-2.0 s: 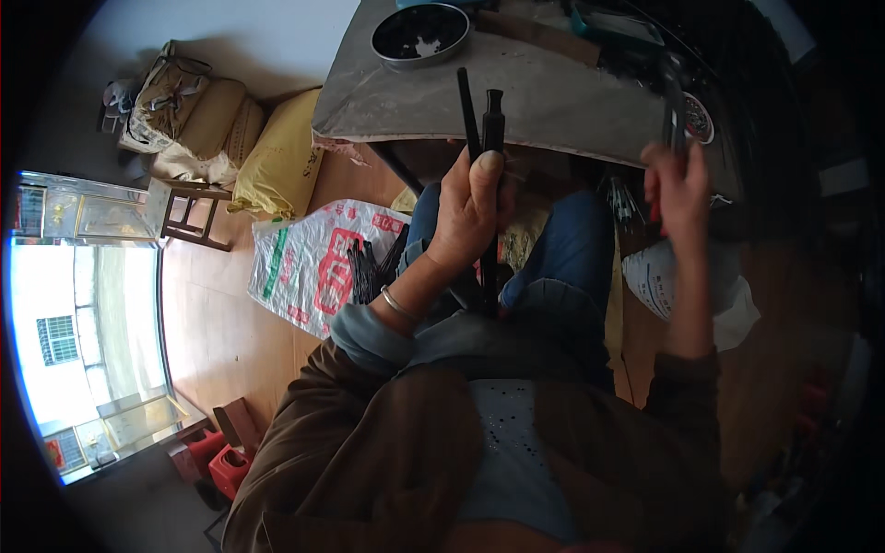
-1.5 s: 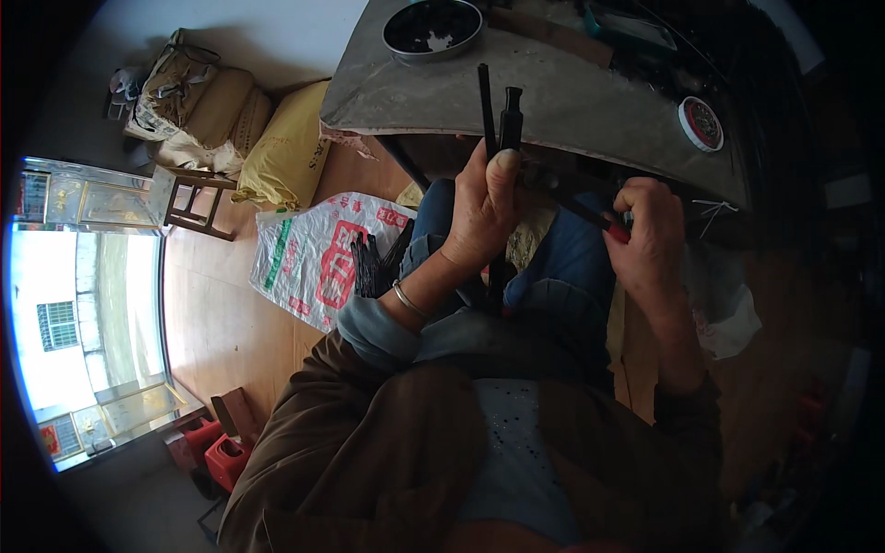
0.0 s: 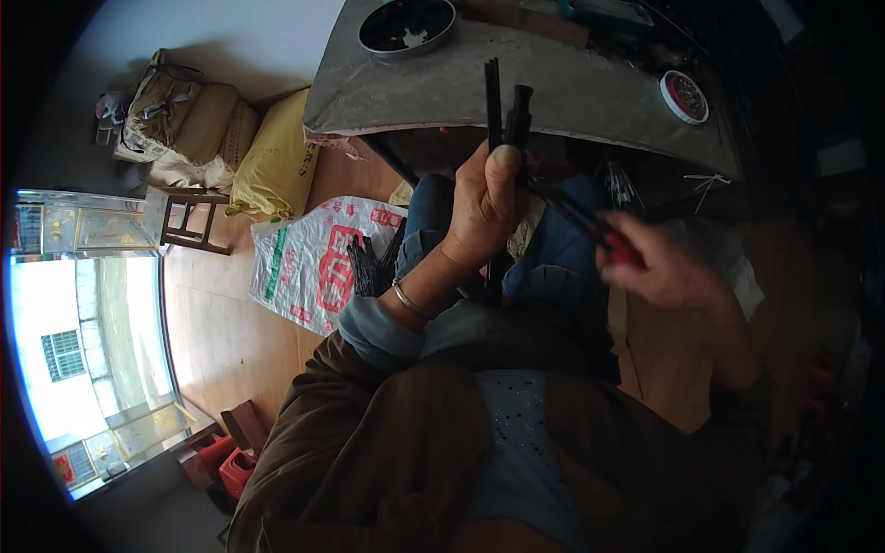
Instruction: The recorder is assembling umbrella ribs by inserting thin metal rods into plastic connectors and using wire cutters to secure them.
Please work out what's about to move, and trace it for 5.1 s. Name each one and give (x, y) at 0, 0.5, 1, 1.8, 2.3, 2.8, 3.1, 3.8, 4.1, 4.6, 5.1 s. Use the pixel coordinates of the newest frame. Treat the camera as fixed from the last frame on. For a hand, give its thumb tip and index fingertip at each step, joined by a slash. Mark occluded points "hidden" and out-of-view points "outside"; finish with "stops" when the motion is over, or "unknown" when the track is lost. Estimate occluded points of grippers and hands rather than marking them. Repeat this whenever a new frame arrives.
red-handled wire cutters: (586, 224) (584, 214) (584, 250) (604, 209) (605, 192) (594, 205) (596, 247) (590, 210) (589, 254) (584, 237) (576, 251)
left hand: (507, 146)/(528, 170) (492, 147)/(526, 169) (502, 145)/(532, 177) (514, 139)/(538, 166) (504, 133)/(521, 161) (526, 142)/(530, 153) (533, 148)/(537, 163) (507, 135)/(525, 163) (520, 139)/(535, 166) (496, 130)/(524, 166) (493, 128)/(530, 166)
right hand: (606, 270)/(602, 242) (607, 233)/(600, 209) (593, 267)/(581, 280) (617, 246)/(631, 236) (642, 209)/(642, 182) (613, 226)/(617, 202) (615, 278)/(604, 279) (602, 252)/(596, 223) (593, 311)/(585, 291) (599, 288)/(589, 255) (592, 318)/(581, 310)

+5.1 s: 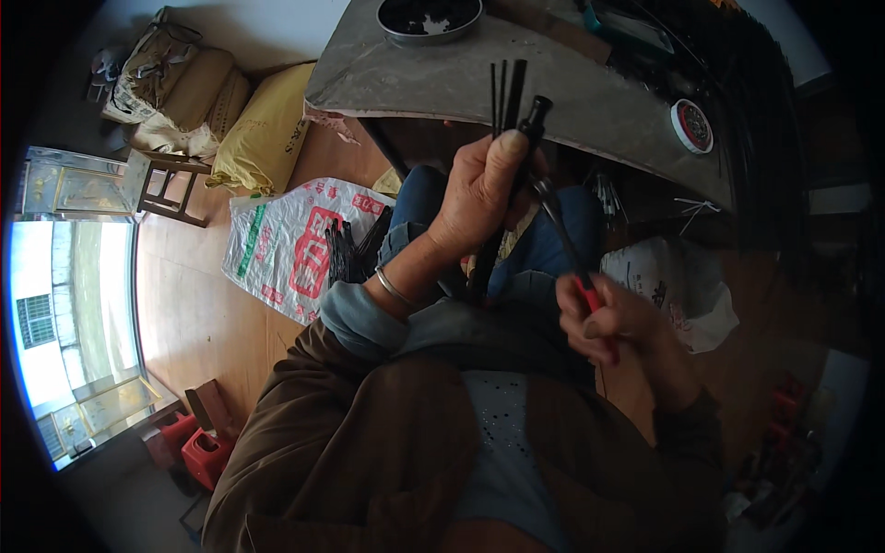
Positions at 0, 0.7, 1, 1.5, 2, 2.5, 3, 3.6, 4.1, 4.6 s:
black umbrella rib and shaft assembly: (502, 203) (504, 201) (506, 201) (506, 183) (502, 164) (528, 171) (520, 190) (481, 187) stops
red-handled wire cutters: (574, 263) (567, 263) (575, 259) (600, 211) (679, 105) (715, 101) (727, 106) (569, 133) stops
left hand: (512, 131)/(540, 174) (519, 117)/(552, 178) (524, 119)/(556, 184) (511, 99)/(540, 139) (500, 94)/(525, 132) (541, 100)/(562, 141) (532, 121)/(557, 159) (471, 110)/(505, 123) (480, 110)/(509, 129) (483, 109)/(510, 129)
right hand: (585, 330)/(574, 321) (574, 278)/(540, 263) (576, 282)/(546, 281) (606, 216)/(603, 194) (688, 119)/(692, 114) (707, 107)/(709, 113) (711, 107)/(713, 122) (526, 128)/(515, 145) stops

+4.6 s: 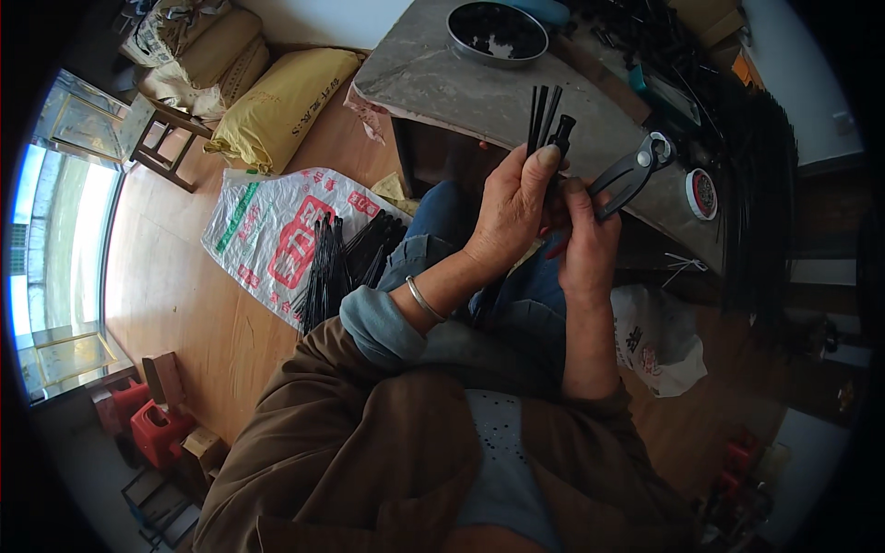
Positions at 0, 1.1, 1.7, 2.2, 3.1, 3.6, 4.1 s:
black umbrella rib and shaft assembly: (526, 223) (526, 225) (513, 219) (542, 235) (547, 235) (547, 221) (479, 115)
red-handled wire cutters: (611, 191) (608, 190) (598, 281) (616, 306) (641, 294) (630, 240) (639, 158)
left hand: (551, 147)/(563, 169) (553, 148)/(572, 178) (542, 136)/(562, 191) (581, 165)/(587, 222) (573, 159)/(582, 211) (568, 145)/(580, 180) outside/(458, 30)
right hand: (575, 177)/(559, 181) (568, 181)/(560, 182) (586, 302)/(574, 292) (608, 301)/(583, 304) (625, 302)/(613, 304) (611, 254)/(621, 245) (609, 155)/(636, 148)

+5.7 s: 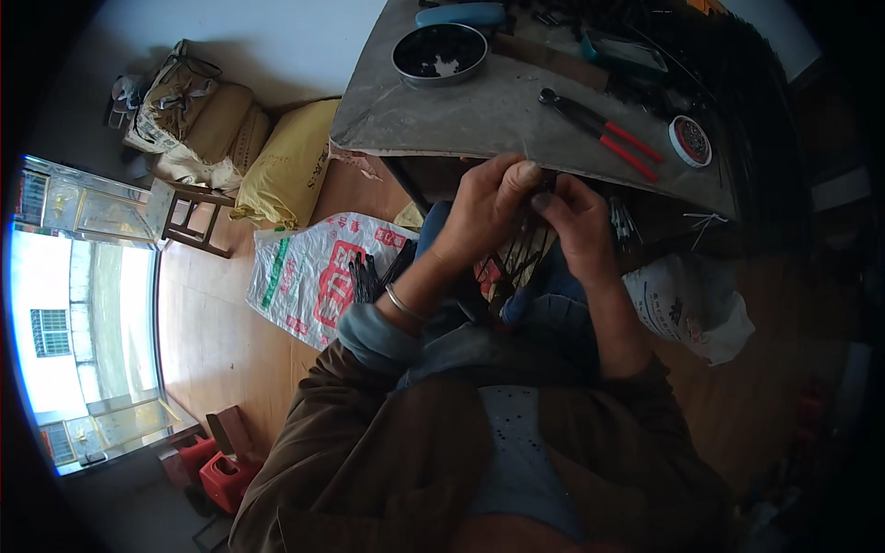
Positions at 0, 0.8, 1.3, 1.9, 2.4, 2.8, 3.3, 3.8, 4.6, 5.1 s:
black umbrella rib and shaft assembly: (519, 246) (525, 233) (517, 215) (522, 222) (523, 231) (523, 231) (520, 237) (527, 237) stops
small black plastic connector: hidden hidden hidden (531, 125) (538, 137) (537, 140) (544, 149) (538, 140) (543, 139) (549, 137)
left hand: (530, 169)/(534, 182) (551, 155)/(557, 173) (438, 75)/(428, 70) (511, 112)/(532, 125) (524, 116)/(547, 131) (529, 112)/(540, 135) (534, 123)/(546, 136) (527, 124)/(553, 133) (532, 117)/(540, 130) (553, 150)/(554, 132)
right hand: (534, 199)/(537, 201) (539, 200)/(537, 187) (533, 183)/(529, 182) (531, 174)/(528, 176) (533, 182)/(528, 181) (537, 180)/(531, 183) (532, 178)/(524, 180) (535, 181)/(527, 180) (535, 176)/(527, 180) (560, 164)/(544, 163)

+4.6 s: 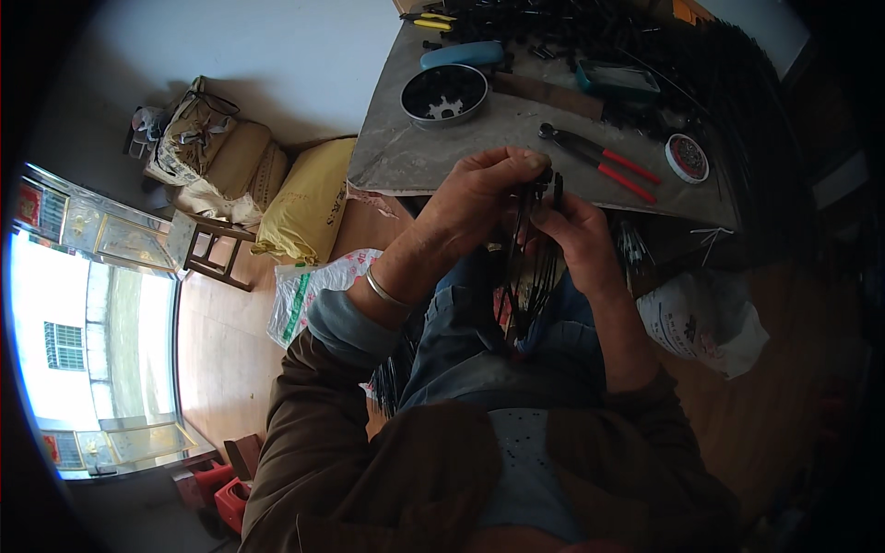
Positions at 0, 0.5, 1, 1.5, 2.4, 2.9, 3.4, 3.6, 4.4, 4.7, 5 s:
black umbrella rib and shaft assembly: (531, 265) (534, 263) (541, 267) (549, 284) (524, 277) (518, 282) (496, 273) (499, 270) (478, 268) stops
red-handled wire cutters: (599, 158) (599, 158) (599, 158) (599, 158) (599, 158) (599, 158) (599, 158) (599, 158) (596, 145) (588, 198) (584, 214)
small black plastic connector: (541, 174) (545, 172) (541, 175) (554, 216) (521, 188) (518, 202) hidden hidden hidden hidden hidden
left hand: (529, 155)/(538, 165) (549, 184)/(550, 166) (548, 194)/(547, 170) (544, 214)/(564, 186) (532, 199)/(532, 183) (544, 229)/(539, 214) (469, 163)/(514, 194) (468, 166)/(509, 203) (455, 167)/(511, 210) (457, 162)/(510, 203) (464, 164)/(512, 202)
right hand: (536, 209)/(530, 213) (558, 195)/(544, 196) (550, 201)/(547, 207) (551, 227)/(556, 238) (544, 219)/(539, 227) (531, 235)/(532, 255) (512, 198)/(535, 188) (530, 179)/(528, 199) (602, 156)/(618, 158) (589, 211)/(610, 199) (602, 221)/(614, 205)

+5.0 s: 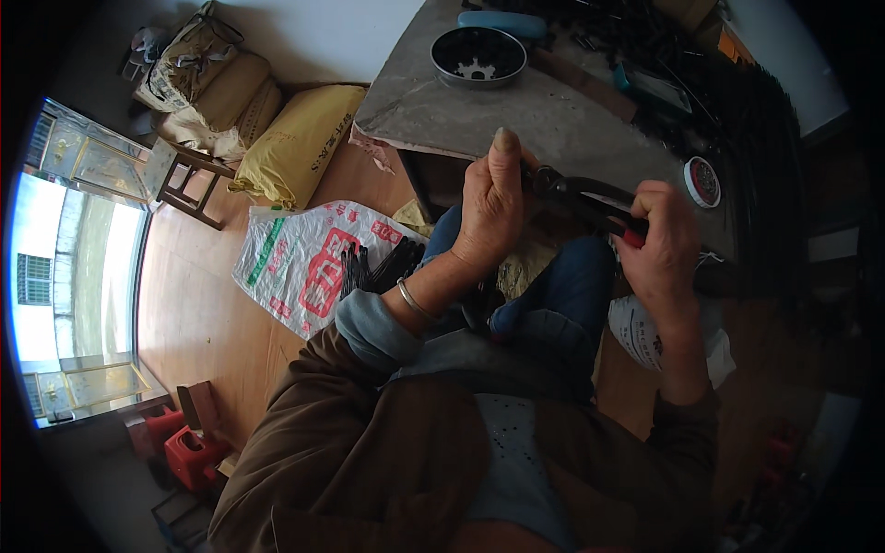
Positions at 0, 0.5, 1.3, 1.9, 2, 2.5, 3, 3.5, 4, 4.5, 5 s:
black umbrella rib and shaft assembly: (491, 249) (499, 248) (505, 264) (508, 264) (502, 260) (505, 257) (506, 256) (506, 260) (520, 242) (538, 250) (513, 251)
red-handled wire cutters: (608, 210) (583, 266) (588, 282) (598, 280) (590, 259) (588, 281) (581, 283) (682, 181) (698, 158) (737, 173) (598, 182)
left hand: (503, 130)/(539, 181) (520, 138)/(544, 181) (528, 169)/(543, 204) (537, 160)/(559, 211) (523, 154)/(552, 201) (530, 147)/(556, 203) (539, 152)/(555, 208) (501, 139)/(533, 196) (512, 139)/(543, 196) (537, 155)/(578, 202) (520, 171)/(544, 159)
right hand: (621, 222)/(643, 210) (593, 300)/(583, 292) (594, 313)/(589, 309) (603, 332)/(600, 323) (587, 294)/(586, 280) (581, 291)/(554, 296) (569, 288)/(564, 324) (685, 197)/(691, 180) (700, 170)/(705, 170) (722, 162)/(716, 175) (566, 171)/(552, 186)

